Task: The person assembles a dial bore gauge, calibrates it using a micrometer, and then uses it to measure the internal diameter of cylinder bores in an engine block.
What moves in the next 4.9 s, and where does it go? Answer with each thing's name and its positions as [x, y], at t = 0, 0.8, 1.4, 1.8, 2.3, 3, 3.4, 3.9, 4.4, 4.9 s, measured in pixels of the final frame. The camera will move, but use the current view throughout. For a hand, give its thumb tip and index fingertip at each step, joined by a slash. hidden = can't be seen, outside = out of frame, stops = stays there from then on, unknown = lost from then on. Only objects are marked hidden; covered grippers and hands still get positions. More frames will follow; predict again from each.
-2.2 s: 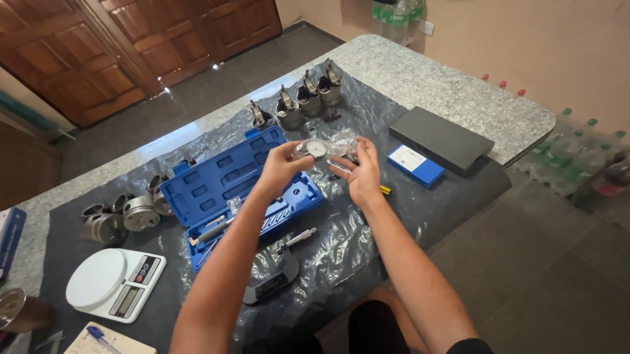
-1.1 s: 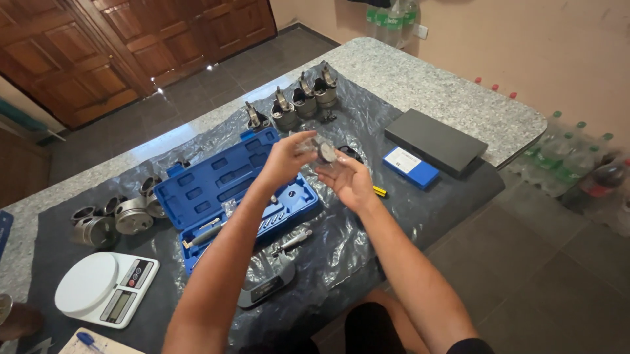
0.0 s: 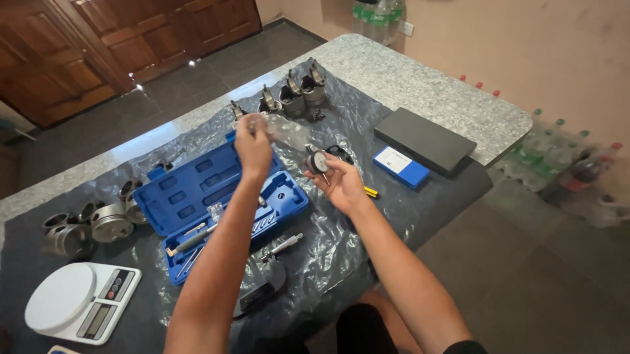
round dial indicator: [318, 162] [332, 155] [304, 170] [209, 207] [191, 202] [245, 162] [258, 162] [253, 167] [248, 164] [231, 183]
clear plastic bag: [285, 131] [304, 146] [290, 153] stops
metal bore gauge shaft: [205, 234] [205, 234] [205, 234] [205, 234] [205, 234] [205, 234] [199, 229] [194, 230] [186, 228] [130, 238]
left hand: [263, 120]/[264, 114] [298, 145]/[278, 125] [212, 197]/[201, 185] [197, 238]/[184, 208] [206, 229]/[185, 203] [182, 231]/[178, 224] [196, 242]/[182, 233] [193, 247]/[178, 235] [181, 239]/[175, 230] [139, 226]/[138, 215]
right hand: [327, 163]/[318, 152] [320, 168]/[340, 142] [291, 185]/[305, 157] [200, 231]/[206, 191] [180, 226]/[190, 187] [229, 171]/[247, 150] [237, 170]/[260, 158] [233, 174]/[256, 163] [230, 169]/[246, 161] [215, 184]/[225, 184]

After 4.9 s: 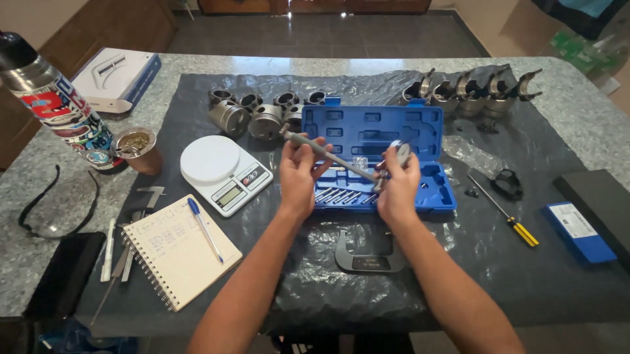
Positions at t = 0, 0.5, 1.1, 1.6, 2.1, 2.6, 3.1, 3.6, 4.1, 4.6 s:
round dial indicator: [403, 153] [388, 141] [364, 93] [344, 108] [339, 116] [338, 117] [336, 119] stops
metal bore gauge shaft: [333, 157] [313, 185] [328, 196] [328, 187] [326, 188] [327, 189] [325, 189] stops
left hand: [307, 145]/[308, 134] [300, 145]/[314, 128] [322, 165]/[335, 146] [321, 159]/[333, 142] [320, 157]/[332, 141] [321, 158]/[333, 141] [319, 158]/[331, 140] [315, 160]/[328, 141] [320, 163]/[332, 143] [313, 158]/[326, 144]
right hand: [389, 146]/[394, 151] [370, 149]/[387, 123] [340, 119]/[362, 70] [328, 133]/[346, 77] [323, 145]/[334, 89] [332, 145]/[336, 91] [329, 144]/[332, 94] [331, 146]/[334, 101] [331, 151]/[333, 105] [330, 149]/[327, 98]

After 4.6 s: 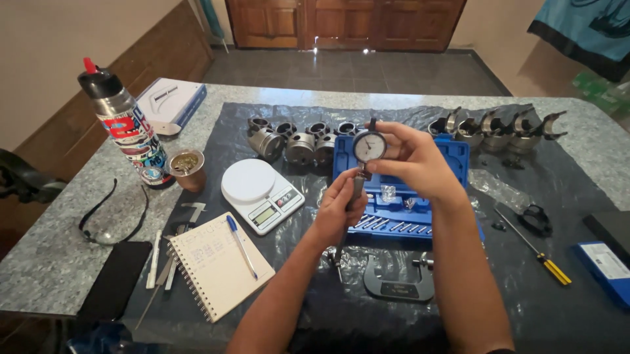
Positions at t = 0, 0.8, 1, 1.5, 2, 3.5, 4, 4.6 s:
round dial indicator: [370, 148] [361, 155] [361, 153] [389, 139] [384, 131] [407, 153] [424, 160] [423, 182]
metal bore gauge shaft: [350, 211] [344, 220] [349, 219] [380, 206] [377, 202] [378, 210] [375, 213] [341, 204]
left hand: [348, 181]/[360, 168] [337, 168]/[353, 145] [338, 154]/[359, 139] [367, 141]/[391, 140] [360, 135]/[377, 126] [381, 157]/[384, 137] [405, 196]/[403, 168] [391, 190]/[401, 184]
right hand: [368, 173]/[367, 128] [356, 179]/[359, 130] [367, 181]/[374, 130] [394, 167]/[390, 176] [382, 173]/[385, 153] [404, 149]/[392, 129] [426, 185]/[415, 137] [411, 203]/[418, 165]

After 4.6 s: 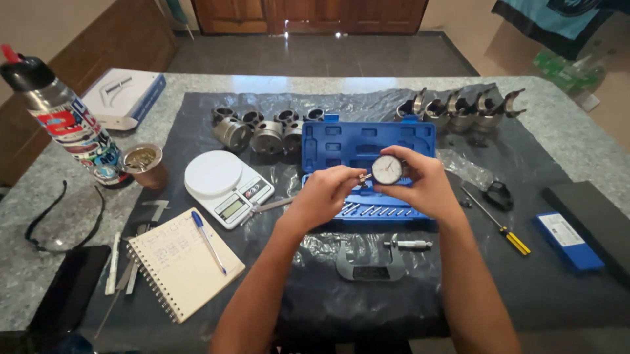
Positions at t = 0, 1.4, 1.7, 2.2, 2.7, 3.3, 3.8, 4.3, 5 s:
round dial indicator: [387, 169] [373, 186] [372, 186] [372, 186] [372, 184] [370, 186] [372, 188] [375, 192] [378, 193]
metal bore gauge shaft: [307, 196] [298, 202] [298, 200] [298, 203] [298, 200] [298, 200] [299, 204] stops
left hand: [356, 179]/[366, 172] [348, 191]/[357, 184] [348, 191]/[356, 185] [348, 192]/[357, 185] [347, 191]/[356, 185] [348, 191]/[354, 187] [350, 193]/[357, 189] [352, 196]/[361, 190] [353, 199]/[365, 192]
right hand: [377, 191]/[382, 152] [371, 194]/[370, 171] [369, 200]/[369, 170] [370, 201]/[370, 169] [370, 201]/[368, 168] [367, 201]/[366, 170] [369, 200]/[367, 172] [373, 203]/[371, 176] [377, 206]/[377, 177]

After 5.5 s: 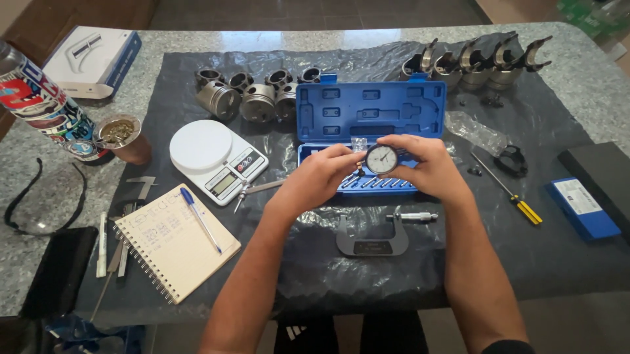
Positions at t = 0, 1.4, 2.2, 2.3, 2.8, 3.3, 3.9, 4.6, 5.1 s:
round dial indicator: [382, 159] [383, 159] [388, 160] [388, 158] [325, 103] [288, 88] stops
metal bore gauge shaft: [297, 179] [300, 180] [302, 180] [303, 180] [314, 175] [308, 170] stops
left hand: [353, 168]/[367, 158] [355, 169]/[369, 160] [359, 168]/[370, 160] [358, 167]/[370, 160] [318, 133]/[323, 119] [297, 121]/[294, 106] stops
right hand: [380, 174]/[380, 141] [381, 176]/[381, 143] [388, 175]/[387, 143] [388, 175]/[386, 140] [319, 211]/[308, 174] [310, 211]/[306, 195] [312, 215]/[310, 206] [312, 217]/[311, 206] [311, 215]/[311, 201]

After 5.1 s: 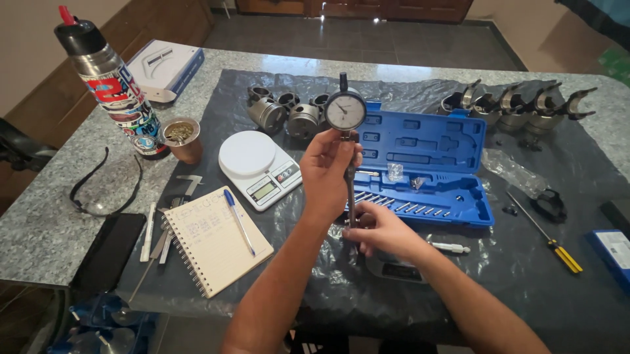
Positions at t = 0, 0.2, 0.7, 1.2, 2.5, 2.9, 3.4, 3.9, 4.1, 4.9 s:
round dial indicator: [345, 111] [343, 111] [349, 112] [349, 111] [347, 112] [345, 110] [349, 114] [370, 123] [374, 126] [369, 120]
metal bore gauge shaft: [350, 187] [350, 187] [351, 187] [351, 186] [348, 187] [348, 186] [350, 190] [357, 199] [359, 199] [354, 196]
left hand: [350, 142]/[347, 128] [348, 142]/[346, 128] [352, 142]/[351, 129] [351, 142]/[351, 127] [350, 142]/[348, 128] [348, 141]/[347, 127] [350, 145]/[350, 130] [366, 153]/[369, 137] [370, 156]/[369, 140] [365, 151]/[366, 135]
right hand: [345, 234]/[345, 221] [344, 234]/[347, 220] [340, 230]/[345, 220] [340, 231]/[345, 220] [338, 232]/[342, 221] [338, 232]/[342, 221] [348, 234]/[348, 219] [388, 176]/[393, 153] [374, 167]/[380, 144] [368, 151]/[371, 144]

